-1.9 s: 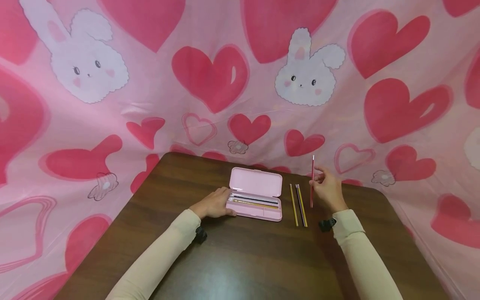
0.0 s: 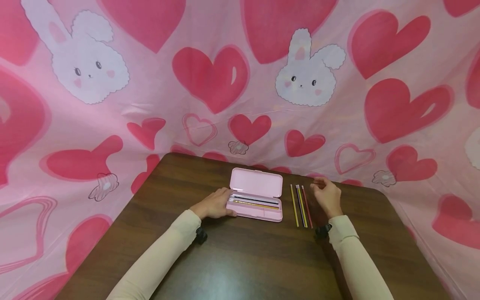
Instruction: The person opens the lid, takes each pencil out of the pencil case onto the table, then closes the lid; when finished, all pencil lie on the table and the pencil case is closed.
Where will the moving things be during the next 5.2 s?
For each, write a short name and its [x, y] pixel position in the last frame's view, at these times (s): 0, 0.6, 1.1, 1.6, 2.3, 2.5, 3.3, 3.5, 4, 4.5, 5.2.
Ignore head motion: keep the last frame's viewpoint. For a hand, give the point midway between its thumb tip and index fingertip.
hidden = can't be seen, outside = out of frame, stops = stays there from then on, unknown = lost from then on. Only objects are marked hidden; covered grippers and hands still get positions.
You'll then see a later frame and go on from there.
dark blue pencil: [255, 201] [255, 201] [255, 201] [255, 201] [255, 201] [253, 201] [255, 201] [256, 196] [278, 173] [307, 166] [322, 187]
right hand: [315, 182] [300, 164] [274, 166] [255, 188] [252, 201] [252, 202] [253, 203] [254, 197] [278, 167] [309, 158] [324, 179]

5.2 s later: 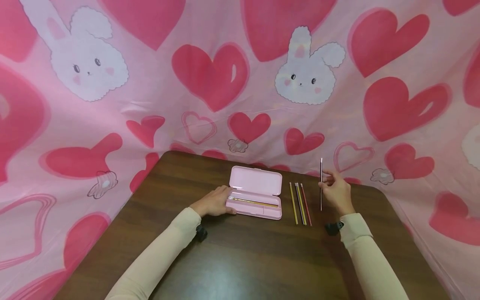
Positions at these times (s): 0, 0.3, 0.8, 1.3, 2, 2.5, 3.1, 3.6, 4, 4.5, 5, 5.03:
dark blue pencil: [321, 185] [318, 195] [312, 204] [310, 204] stops
right hand: [323, 177] [319, 189] [312, 198] [311, 201] [318, 175] [305, 162] [264, 179] [253, 202] [253, 203] [254, 204] [254, 201] [255, 200]

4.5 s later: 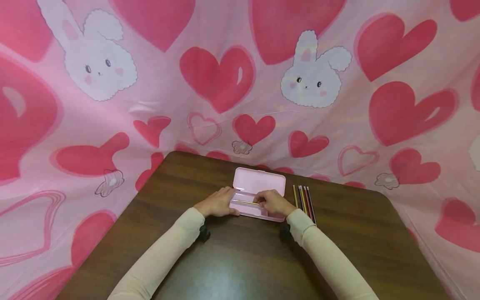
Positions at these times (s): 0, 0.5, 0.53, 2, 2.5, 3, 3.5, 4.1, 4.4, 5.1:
yellow pencil: [257, 204] [259, 199] [259, 198] [324, 191] [317, 207] [313, 207] stops
right hand: [257, 206] [258, 203] [259, 202] [327, 188] [318, 205] [316, 203] [323, 176] [299, 165] [281, 170] [258, 202]

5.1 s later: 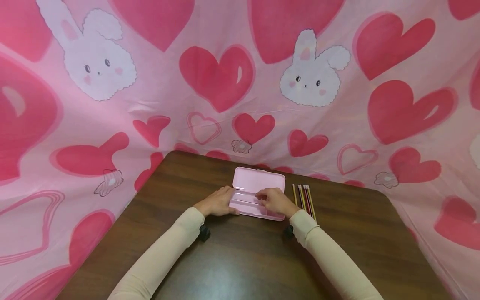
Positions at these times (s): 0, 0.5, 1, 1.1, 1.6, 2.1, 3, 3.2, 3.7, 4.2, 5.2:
red pencil: hidden hidden [257, 201] [258, 201] [274, 178] [306, 165] [326, 195] [323, 202] [318, 208] [316, 207] [315, 206]
right hand: [258, 201] [258, 205] [258, 205] [259, 204] [274, 177] [309, 161] [328, 191] [324, 199] [319, 206] [318, 205] [312, 169]

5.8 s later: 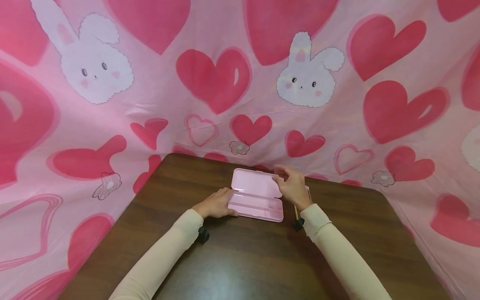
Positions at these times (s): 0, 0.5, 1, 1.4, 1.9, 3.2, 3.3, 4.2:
dark blue pencil: hidden hidden hidden hidden [255, 205] [321, 195] [320, 199] [316, 207]
right hand: [274, 173] [254, 199] [254, 207] [255, 207] [253, 205] [321, 188] [321, 192] [317, 198]

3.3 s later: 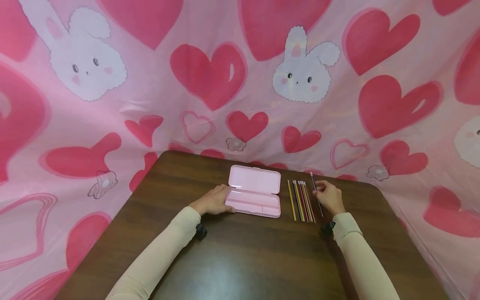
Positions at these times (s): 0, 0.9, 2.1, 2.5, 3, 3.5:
pink pencil case: [253, 192] [253, 192] [254, 192] [253, 199] [253, 202] [254, 204]
right hand: [317, 188] [314, 194] [280, 175] [272, 188] [269, 203] [266, 209]

